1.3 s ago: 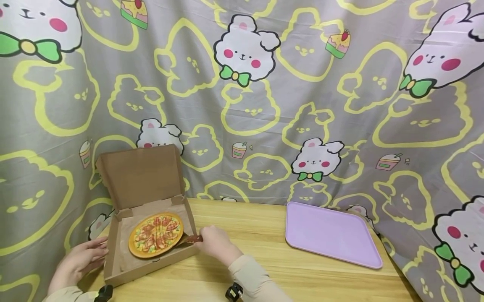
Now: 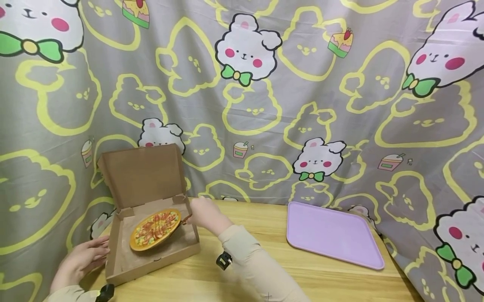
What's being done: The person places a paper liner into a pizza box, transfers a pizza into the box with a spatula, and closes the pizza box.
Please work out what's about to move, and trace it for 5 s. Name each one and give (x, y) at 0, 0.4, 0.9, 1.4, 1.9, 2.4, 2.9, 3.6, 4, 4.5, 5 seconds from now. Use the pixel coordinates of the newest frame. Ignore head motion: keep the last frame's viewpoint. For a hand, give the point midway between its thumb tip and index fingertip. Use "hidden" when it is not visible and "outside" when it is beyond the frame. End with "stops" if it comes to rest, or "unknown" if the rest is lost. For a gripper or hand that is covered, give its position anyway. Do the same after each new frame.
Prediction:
metal spatula with wooden handle: (185, 221) (184, 220) (188, 226) (193, 232) (201, 232) (210, 233) (217, 231) (224, 228) (236, 224) (260, 221) (287, 224)
right hand: (190, 221) (190, 220) (198, 226) (210, 230) (219, 230) (231, 229) (240, 230) (249, 231) (262, 231) (285, 232) (313, 236)

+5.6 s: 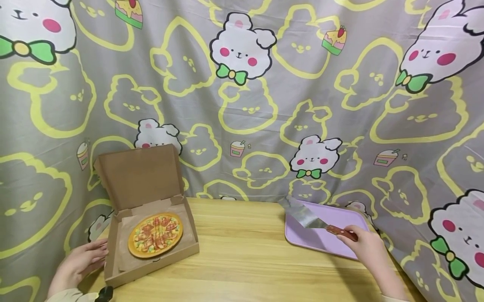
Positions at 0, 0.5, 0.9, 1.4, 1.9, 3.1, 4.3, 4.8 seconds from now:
metal spatula with wooden handle: (316, 223) (332, 227) (332, 232) stops
left hand: (106, 248) (106, 248) (106, 248) (107, 249) (107, 249) (101, 241) (101, 188) unknown
right hand: (343, 236) (360, 242) (359, 247) (360, 249) (361, 242) (317, 211) (248, 205) (214, 213)

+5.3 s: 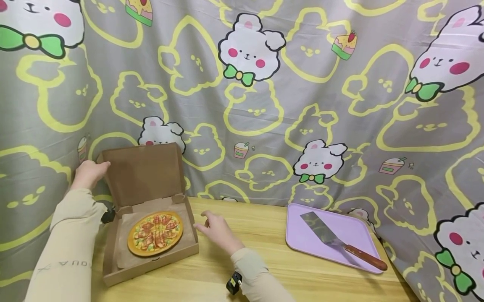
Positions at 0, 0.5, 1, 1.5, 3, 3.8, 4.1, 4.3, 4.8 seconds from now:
brown cardboard pizza box: (148, 221) (148, 221) (155, 220) (171, 219) (236, 220) (240, 219) (239, 219) (240, 218) (243, 216)
round toy pizza: (155, 233) (155, 233) (160, 233) (176, 232) (237, 234) (239, 234) (239, 234) (239, 234) (243, 233)
left hand: (97, 165) (99, 163) (102, 164) (120, 165) (196, 167) (202, 166) (202, 166) (203, 165) (210, 161)
right hand: (196, 222) (193, 232) (199, 231) (214, 233) (275, 245) (278, 223) (277, 197) (277, 181) (280, 170)

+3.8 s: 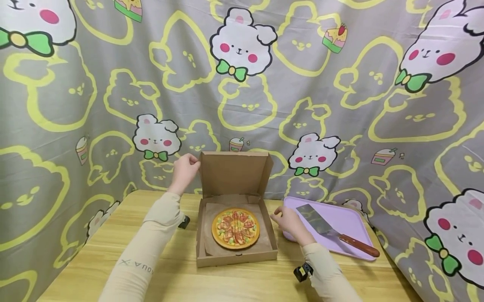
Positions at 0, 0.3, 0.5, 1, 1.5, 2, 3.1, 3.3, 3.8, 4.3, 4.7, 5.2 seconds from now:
brown cardboard pizza box: (236, 214) (236, 214) (236, 213) (239, 211) (241, 206) (240, 208) (240, 220) stops
round toy pizza: (235, 228) (235, 228) (235, 228) (240, 227) (243, 221) (240, 227) (240, 227) (240, 227) (240, 227) (240, 227) hidden hidden
left hand: (197, 163) (197, 163) (198, 162) (205, 158) (206, 155) (202, 162) (201, 196) (199, 203) (202, 212) (204, 226) (205, 228) (204, 233)
right hand: (273, 217) (273, 191) (272, 176) (275, 165) (276, 159) (274, 166) (275, 201) (279, 205) (276, 215) (271, 226) (271, 227) (274, 232)

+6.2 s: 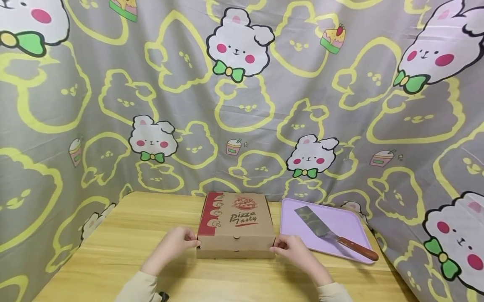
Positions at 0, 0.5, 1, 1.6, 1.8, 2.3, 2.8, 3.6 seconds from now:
left hand: (197, 246) (199, 246) (198, 248) (194, 226) (195, 226) (200, 232) (200, 233) unknown
right hand: (273, 251) (272, 250) (273, 250) (276, 231) (277, 228) (273, 233) (271, 237) unknown

